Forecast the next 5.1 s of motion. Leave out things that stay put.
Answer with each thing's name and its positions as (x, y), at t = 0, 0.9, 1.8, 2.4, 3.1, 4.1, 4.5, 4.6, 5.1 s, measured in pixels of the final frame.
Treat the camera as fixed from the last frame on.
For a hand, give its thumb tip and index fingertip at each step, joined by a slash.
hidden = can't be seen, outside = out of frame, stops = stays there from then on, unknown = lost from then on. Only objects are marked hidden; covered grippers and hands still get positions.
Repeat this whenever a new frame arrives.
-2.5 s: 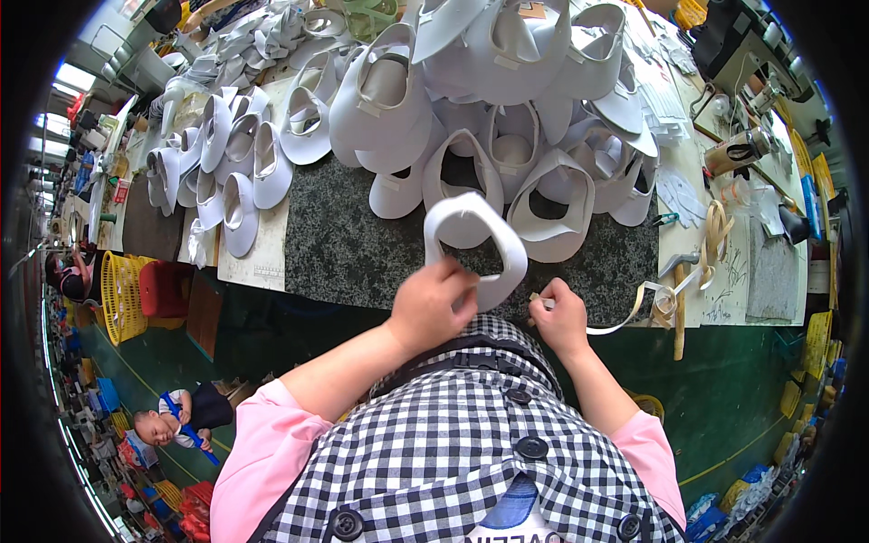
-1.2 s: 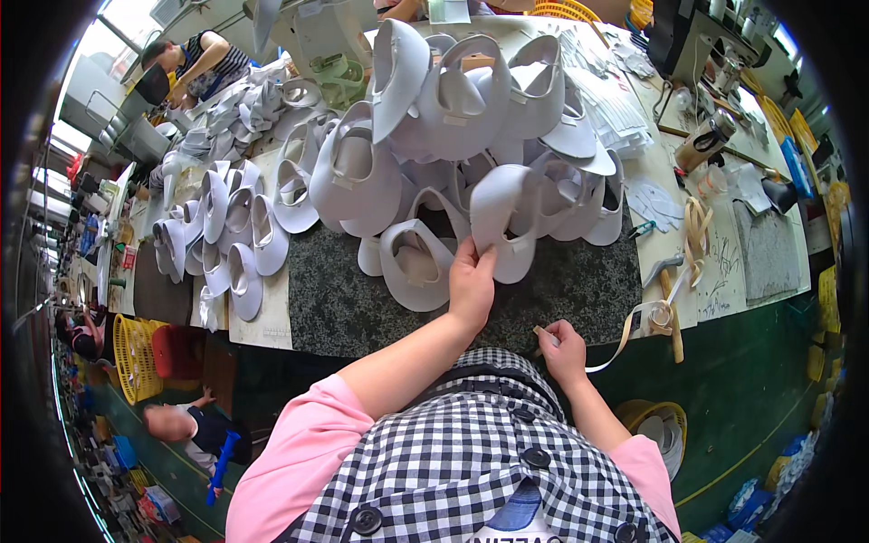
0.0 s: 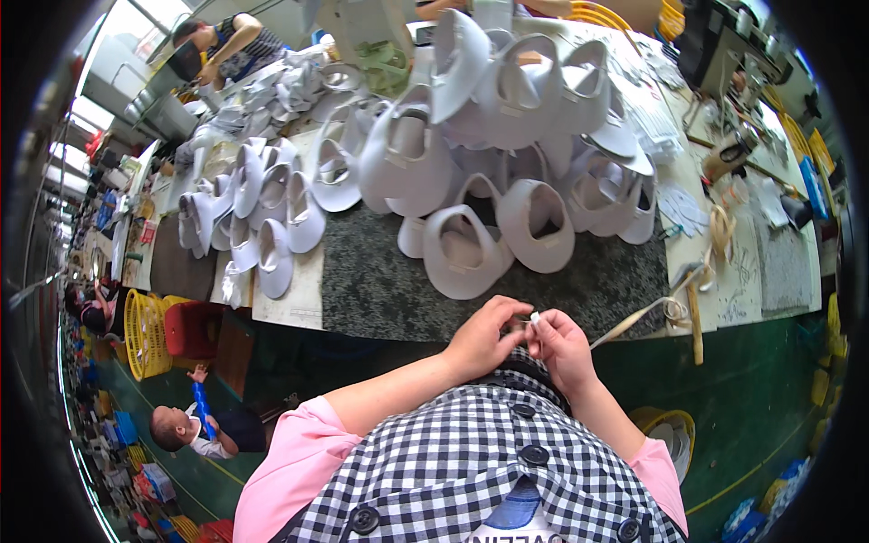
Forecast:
long beige-backed tape strip: (627, 323) (595, 324) (589, 321) (580, 299) (575, 320) (535, 312) (546, 308) stops
white shoe upper: (334, 175) (344, 187) (357, 275) (412, 298) (420, 290) stops
left hand: (524, 336)/(529, 313) (347, 193)/(347, 177) (365, 295)/(371, 282) (411, 333)/(424, 325) (424, 326)/(440, 302) (402, 349)/(421, 332) (408, 343)/(424, 324) (411, 341)/(427, 320) (427, 321)/(432, 306)
right hand: (540, 320)/(533, 324) (500, 329)/(500, 323) (489, 327)/(492, 324) (488, 297)/(490, 296) (483, 321)/(484, 320) (434, 321)/(441, 321) (441, 324)/(453, 320) (443, 324)/(454, 320) (436, 323)/(445, 318)

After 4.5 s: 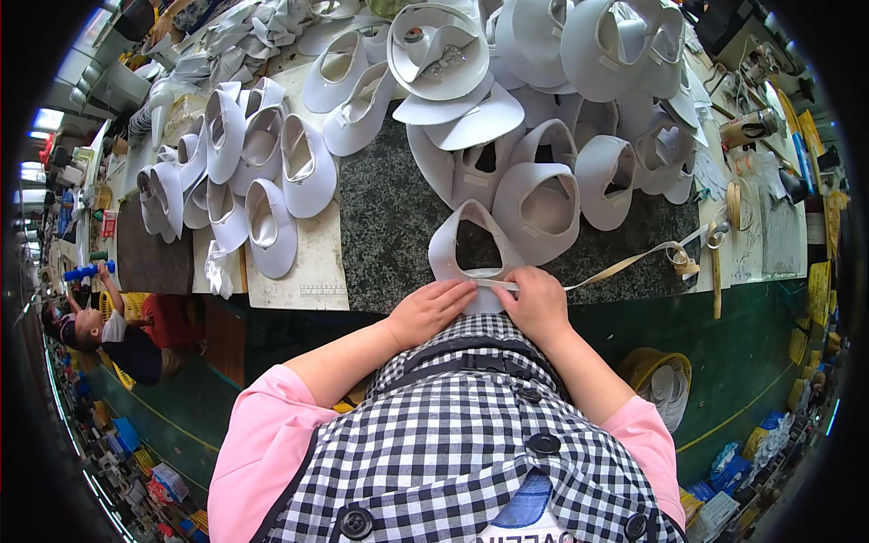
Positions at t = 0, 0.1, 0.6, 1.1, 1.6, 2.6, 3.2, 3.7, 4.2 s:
long beige-backed tape strip: (611, 270) (615, 269) (607, 269) (605, 267) (641, 274) (658, 271) (650, 258) (639, 250) (637, 272)
white shoe upper: (474, 255) (474, 255) (474, 249) (476, 251) (512, 141) (517, 131) stops
white shoe upper: (358, 110) (358, 110) (358, 110) (358, 110) (358, 110) (358, 110) (383, 115) (371, 118) (371, 118)
white shoe upper: (334, 73) (334, 73) (334, 73) (334, 73) (334, 73) (334, 73) (334, 73) (338, 73) (373, 205)
left hand: (455, 313)/(475, 291) (459, 310)/(479, 286) (478, 286)/(483, 269) (480, 288)/(479, 274) (501, 208)/(515, 184) (457, 252)/(453, 245) (399, 127)/(403, 118) (332, 99)/(334, 81) (401, 225)/(387, 210)
right hand: (497, 289)/(510, 284) (499, 289)/(511, 284) (491, 289)/(499, 282) (493, 287)/(500, 284) (547, 292)/(554, 295) (589, 292)/(587, 294) (569, 270)/(568, 274) (550, 261)/(548, 263) (548, 283)/(543, 276)

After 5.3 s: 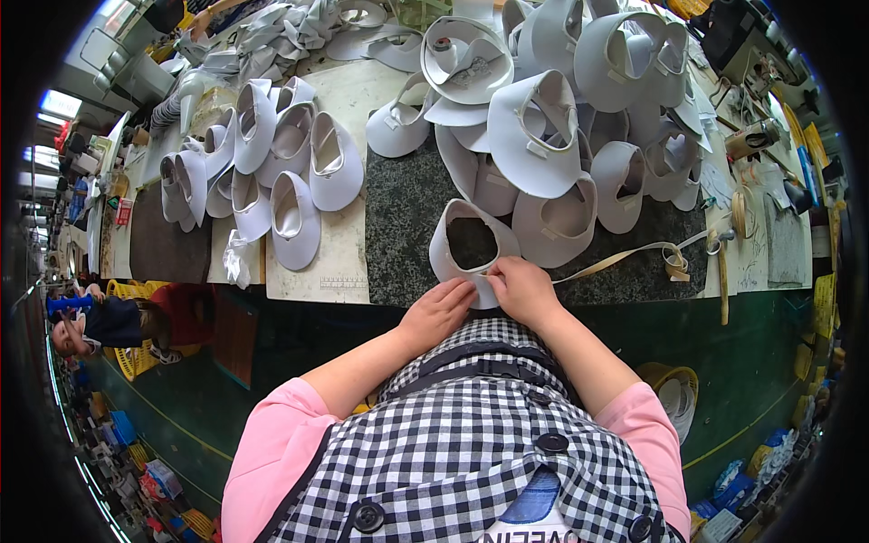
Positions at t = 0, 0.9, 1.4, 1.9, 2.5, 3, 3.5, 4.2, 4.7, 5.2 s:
long beige-backed tape strip: (604, 263) (615, 259) (604, 263) (626, 255) (648, 272) (638, 266) (647, 262) (640, 276) (639, 288) (641, 295)
white shoe upper: (472, 251) (473, 251) (471, 252) (400, 209) (506, 58) stops
white shoe upper: (334, 162) (334, 162) (334, 162) (334, 162) (334, 162) (334, 162) (334, 162) (436, 229) (415, 252) (445, 241)
left hand: (462, 315)/(473, 291) (475, 302)/(484, 270) (479, 288)/(478, 277) (414, 243)/(414, 226) (544, 176)/(548, 137) (541, 282)/(539, 261) (389, 188)/(382, 179) (446, 260)/(435, 248) (445, 295)/(436, 286) (481, 268)/(467, 235)
right hand: (491, 279)/(495, 275) (502, 273)/(511, 265) (492, 286)/(498, 278) (535, 287)/(544, 284) (547, 290)/(553, 285) (549, 272)/(548, 269) (576, 265)/(571, 275) (553, 265)/(549, 269) (537, 272)/(537, 276) (528, 285)/(522, 277)

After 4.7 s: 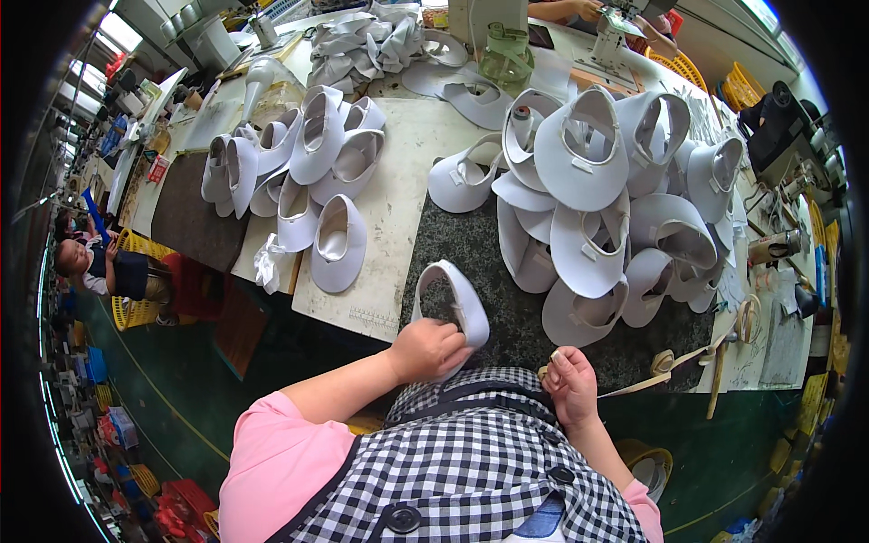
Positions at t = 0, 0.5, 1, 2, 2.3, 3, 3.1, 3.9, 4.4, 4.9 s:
long beige-backed tape strip: (641, 386) (641, 391) (623, 367) (616, 341) (617, 341) (614, 345) (623, 346) (650, 356) (643, 368) (651, 383)
white shoe upper: (449, 310) (478, 304) (483, 304) (483, 304) (484, 303) (485, 308) (475, 312) (598, 147) stops
left hand: (468, 355)/(461, 345) (504, 335)/(500, 304) (463, 367)/(476, 352) (472, 356)/(486, 332) (488, 339)/(497, 317) (491, 345)/(487, 339) (477, 340)/(474, 334) (593, 295)/(613, 276) (545, 360)/(544, 348) (558, 354)/(560, 345)
right hand: (557, 354)/(555, 357) (546, 363)/(542, 354) (502, 344)/(503, 340) (509, 335)/(521, 333) (511, 340)/(522, 335) (509, 344)/(517, 341) (528, 339)/(535, 338) (551, 361)/(556, 361) (568, 354)/(560, 352) (588, 358)/(580, 356)

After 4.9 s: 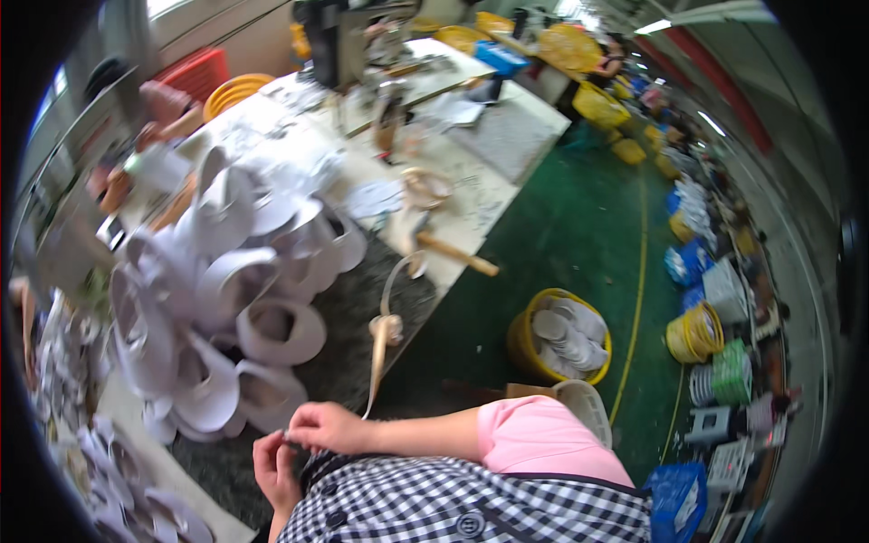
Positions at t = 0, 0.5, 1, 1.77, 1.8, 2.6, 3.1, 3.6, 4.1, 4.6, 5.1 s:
long beige-backed tape strip: (377, 364) (420, 349) (423, 357) (428, 372) (426, 373) (428, 303) (437, 311) (440, 316) (440, 315) (442, 316) (437, 306)
white shoe upper: (176, 517) hidden hidden hidden hidden (332, 378) (340, 366) (341, 362) (341, 362) (344, 359) (343, 349)
left hand: (287, 445)/(283, 437) (331, 423)/(318, 418) (210, 503)/(182, 509) (167, 488)/(159, 499) (173, 487)/(162, 498) (373, 387)/(350, 365) (363, 420)/(356, 396) (363, 413)/(356, 392) (360, 408)/(351, 384) (357, 385)/(349, 370) (365, 377)/(359, 374)
right hand: (290, 433)/(292, 434) (338, 421)/(340, 422) (328, 443)/(334, 442) (337, 449)/(343, 448) (337, 447)/(343, 446) (420, 335)/(421, 338) (381, 379)/(383, 379) (359, 379)/(364, 376) (358, 379)/(364, 375) (363, 377)/(368, 371) (380, 357)/(389, 355)

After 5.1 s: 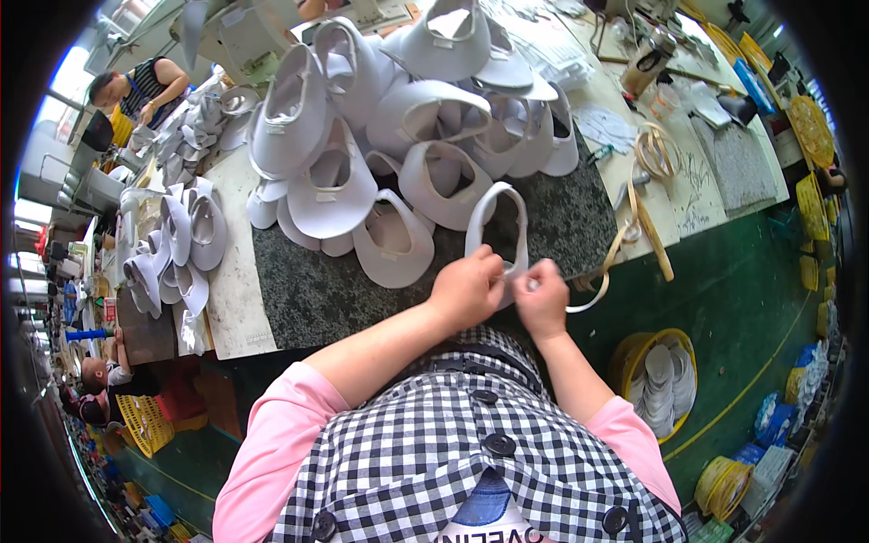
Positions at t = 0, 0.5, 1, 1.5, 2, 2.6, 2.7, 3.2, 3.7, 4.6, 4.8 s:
long beige-backed tape strip: (607, 265) (601, 271) (563, 292) (539, 292) (510, 275) (508, 263) (503, 261) (484, 261) (498, 275) (464, 257) (470, 262)
white shoe upper: (497, 242) (402, 48) (407, 57) stops
white shoe upper: hidden hidden hidden (150, 279) (150, 279) (160, 283) (163, 282) (178, 266) (187, 250) (178, 267) (178, 267)
white shoe upper: hidden hidden hidden (195, 287) (195, 287) (195, 287) (195, 287) (220, 275) (238, 241) stops
white shoe upper: (175, 229) (175, 229) (175, 229) (175, 229) (175, 229) (175, 229) (175, 229) (194, 205) (218, 156) stops
white shoe upper: (206, 232) (206, 232) (206, 232) (206, 232) (206, 232) (206, 232) (206, 232) (223, 213) (240, 189) stops
white shoe upper: hidden hidden hidden (162, 244) (162, 244) (162, 244) (162, 244) (185, 232) (209, 204) stops
left hand: (499, 283)/(495, 276) (414, 95)/(414, 64) (458, 273)/(459, 262) (325, 282)/(315, 260) (170, 279)/(168, 282) (156, 266)/(129, 282) (158, 268)/(134, 279) (177, 252)/(174, 254) (168, 233)/(183, 246) (155, 271)/(148, 272) (128, 257)/(125, 267)
right hand: (523, 274)/(532, 278) (515, 282)/(520, 283) (471, 280)/(468, 276) (430, 270)/(440, 273) (426, 255)/(436, 259) (456, 252)/(463, 261) (451, 253)/(459, 263) (419, 245)/(428, 253) (441, 269)/(449, 277) (406, 259)/(416, 266) (406, 261)/(415, 267)

